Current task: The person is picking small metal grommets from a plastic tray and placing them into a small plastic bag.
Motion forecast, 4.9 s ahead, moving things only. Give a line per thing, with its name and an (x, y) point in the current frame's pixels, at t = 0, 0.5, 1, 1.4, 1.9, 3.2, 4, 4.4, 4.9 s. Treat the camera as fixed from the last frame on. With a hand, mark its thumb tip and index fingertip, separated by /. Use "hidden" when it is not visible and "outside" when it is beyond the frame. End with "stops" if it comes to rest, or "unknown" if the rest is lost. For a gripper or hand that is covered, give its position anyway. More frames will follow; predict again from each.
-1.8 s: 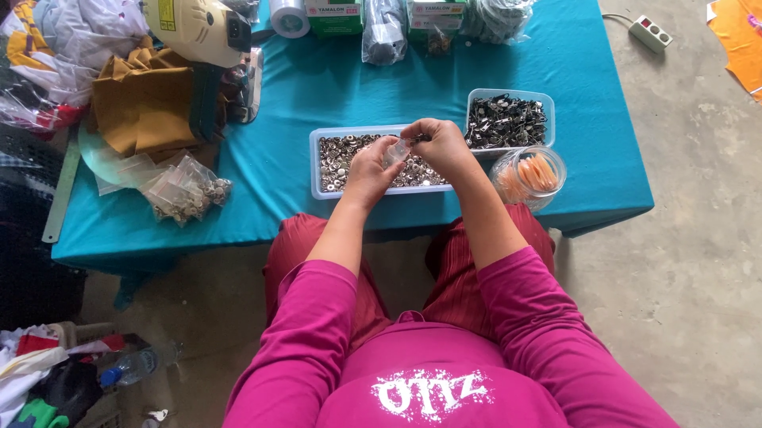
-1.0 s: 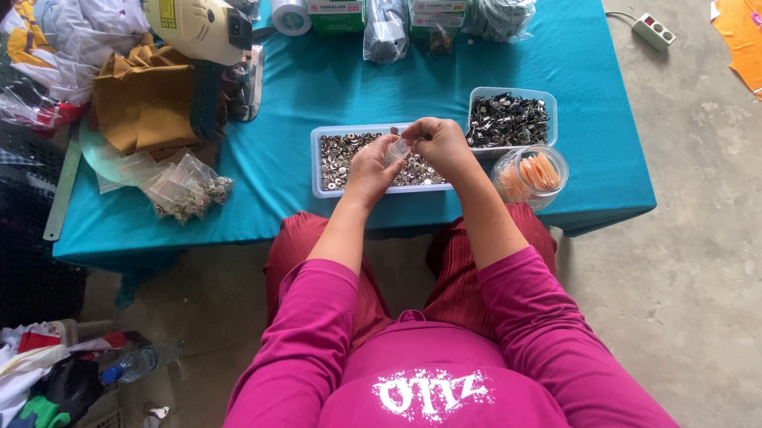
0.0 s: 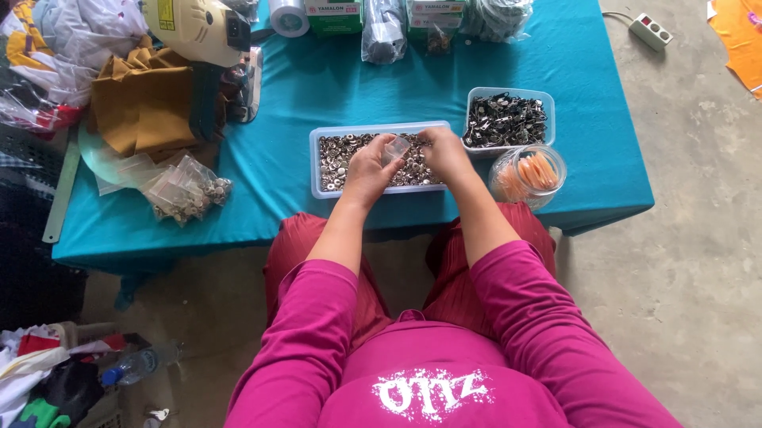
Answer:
left hand: (401, 163)/(396, 140) (400, 162)/(393, 139) (400, 164)/(393, 140) (402, 163)/(396, 140) (402, 163)/(396, 140) (402, 164)/(397, 140) (403, 162)/(399, 136) (411, 164)/(396, 124) (409, 172)/(417, 146)
right hand: (424, 148)/(417, 136) (416, 168)/(409, 165) (420, 147)/(417, 136) (416, 141)/(413, 128) (416, 142)/(409, 124) (415, 139)/(403, 128) (419, 147)/(390, 138) (408, 145)/(404, 143) (417, 133)/(409, 127)

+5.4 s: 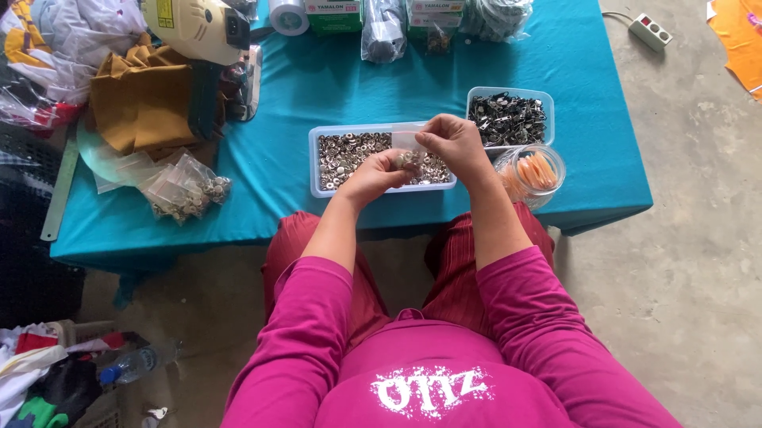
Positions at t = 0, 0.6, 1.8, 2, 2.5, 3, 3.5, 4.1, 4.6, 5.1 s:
small clear plastic bag: (407, 151) (379, 173) (197, 156) (197, 147) (211, 149) stops
small clear plastic bag: hidden hidden hidden hidden hidden hidden hidden (555, 158) (556, 157) (436, 155)
left hand: (415, 176)/(418, 156) (378, 170)/(382, 163) (192, 156)/(198, 147) (186, 145)/(189, 136) (182, 152)/(157, 138) (342, 143)/(294, 124) (368, 170)/(363, 148) (372, 169)/(371, 148) (373, 167)/(373, 147) (425, 191)/(396, 139)
right hand: (415, 136)/(418, 133) (406, 175)/(407, 154) (444, 190)/(443, 176) (444, 189)/(441, 177) (444, 192)/(442, 179) (549, 163)/(556, 159) (548, 167)/(547, 166) (571, 157)/(578, 160) (573, 156)/(580, 160) (454, 150)/(454, 154)

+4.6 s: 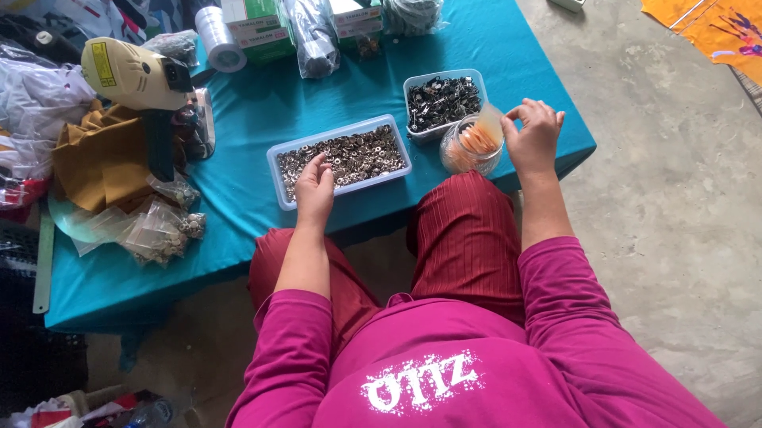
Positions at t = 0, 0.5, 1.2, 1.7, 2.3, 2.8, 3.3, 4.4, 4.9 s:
small clear plastic bag: (489, 124) (376, 144) (353, 163) (355, 164) (296, 154) (264, 160) (289, 153) (311, 153) (315, 152)
left hand: (329, 171)/(324, 153) (378, 181)/(338, 139) (372, 174)/(345, 140) (371, 174)/(348, 147) (317, 156)/(293, 144) (285, 154)/(255, 149) (310, 151)/(280, 142) (333, 156)/(301, 139) (335, 157)/(305, 138)
right hand: (503, 119)/(510, 121) (390, 136)/(390, 140) (368, 160)/(364, 165) (378, 151)/(366, 143) (376, 135)/(374, 126) (301, 194)/(297, 192) (366, 155)/(357, 147) (370, 141)/(367, 130) (364, 134)/(361, 131)

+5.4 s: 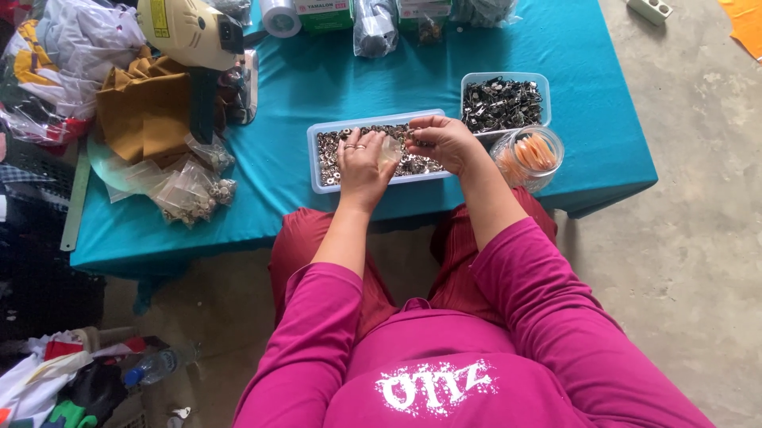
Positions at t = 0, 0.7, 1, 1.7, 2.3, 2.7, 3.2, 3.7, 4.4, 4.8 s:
handful of metal grommets: (414, 139) (408, 131) (409, 129) (406, 129) (404, 129) (403, 128) (401, 130) (401, 127) (405, 123) (402, 128)
right hand: (414, 135)/(412, 122) (408, 128)/(400, 115) (412, 125)/(405, 113) (410, 129)/(402, 115) (409, 131)/(400, 115) (407, 135)/(397, 117) (406, 133)/(396, 118) (406, 132)/(398, 115) (409, 133)/(398, 110) (407, 134)/(397, 117)

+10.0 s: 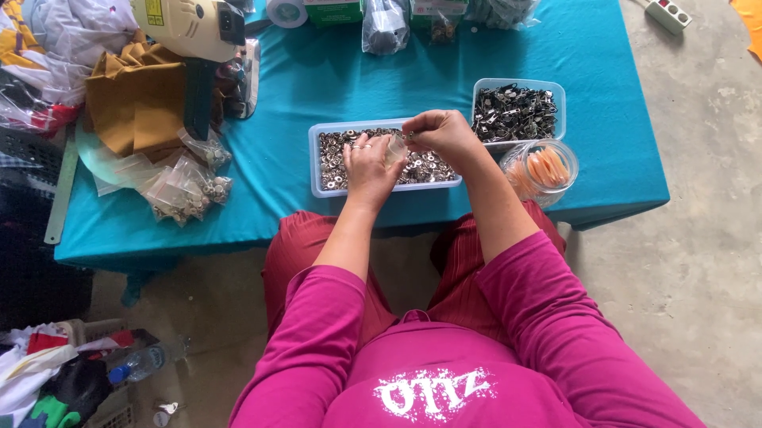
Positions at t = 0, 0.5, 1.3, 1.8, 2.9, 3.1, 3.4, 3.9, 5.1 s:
handful of metal grommets: hidden hidden hidden hidden (425, 134) (422, 129) (420, 130) (412, 137) (410, 142)
right hand: (412, 140)/(402, 124) (420, 141)/(403, 121) (411, 137)/(398, 123) (421, 138)/(407, 130) (427, 125)/(419, 120) (425, 139)/(418, 115) (422, 135)/(419, 115) (414, 138)/(410, 124) (414, 146)/(404, 130)

